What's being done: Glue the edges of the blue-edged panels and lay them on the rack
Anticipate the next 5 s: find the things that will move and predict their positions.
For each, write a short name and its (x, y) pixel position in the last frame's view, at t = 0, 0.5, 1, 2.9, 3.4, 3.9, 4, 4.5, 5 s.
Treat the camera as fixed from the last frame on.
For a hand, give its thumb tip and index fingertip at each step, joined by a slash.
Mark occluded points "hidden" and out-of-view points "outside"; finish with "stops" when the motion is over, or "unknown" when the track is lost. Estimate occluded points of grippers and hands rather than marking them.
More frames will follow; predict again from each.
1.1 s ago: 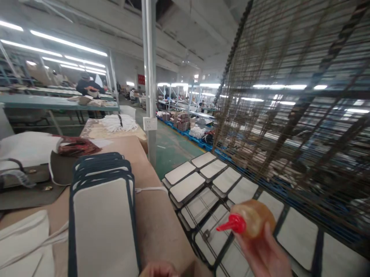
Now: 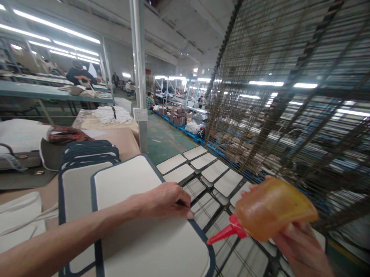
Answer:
amber glue bottle with red nozzle: hidden (266, 211) hidden hidden hidden (226, 191) (223, 191) (208, 196) (206, 190)
blue-edged white panel: (147, 227) (143, 231) (135, 222) (124, 219) (137, 220) (140, 222) (141, 222) (137, 231) (130, 232)
left hand: (192, 217)/(182, 218) (186, 215)/(176, 216) (177, 196)/(165, 202) (162, 175)/(151, 183) (158, 169)/(150, 178) unknown

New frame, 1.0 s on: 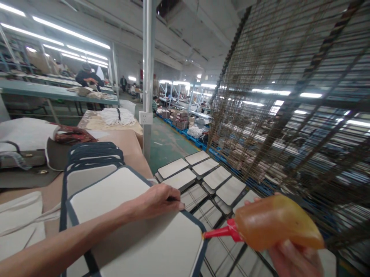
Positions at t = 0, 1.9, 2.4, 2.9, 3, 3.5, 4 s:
amber glue bottle with red nozzle: hidden hidden hidden (233, 202) (230, 202) (215, 206) (213, 200)
blue-edged white panel: (139, 231) (126, 226) (140, 227) (142, 229) (143, 230) (138, 239) (131, 240)
left hand: (183, 206)/(171, 210) (167, 181)/(156, 189) (163, 175)/(155, 184) unknown

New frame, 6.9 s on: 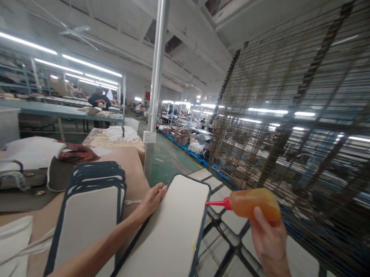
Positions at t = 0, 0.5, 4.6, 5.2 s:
amber glue bottle with red nozzle: (252, 204) (242, 226) outside (298, 255)
blue-edged white panel: (170, 233) (163, 242) (174, 249) (173, 262)
left hand: (169, 187)/(161, 194) (167, 183)/(160, 191) (189, 229)/(201, 216) (189, 249)/(202, 235)
right hand: (253, 206)/(263, 194) (246, 229)/(249, 214) outside (309, 259)/(308, 241)

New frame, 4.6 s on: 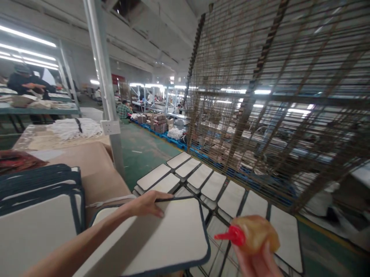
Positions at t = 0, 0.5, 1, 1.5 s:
amber glue bottle with red nozzle: (253, 234) (252, 209) (250, 209) (253, 217)
blue-edged white panel: (147, 239) (137, 257) (135, 258) (129, 257)
left hand: (163, 215)/(174, 199) (153, 239)/(172, 218) (156, 229)/(172, 215) (151, 228)/(170, 210)
right hand: (264, 237)/(248, 229) (258, 210)/(259, 196) (257, 212)/(256, 190) (261, 221)/(249, 196)

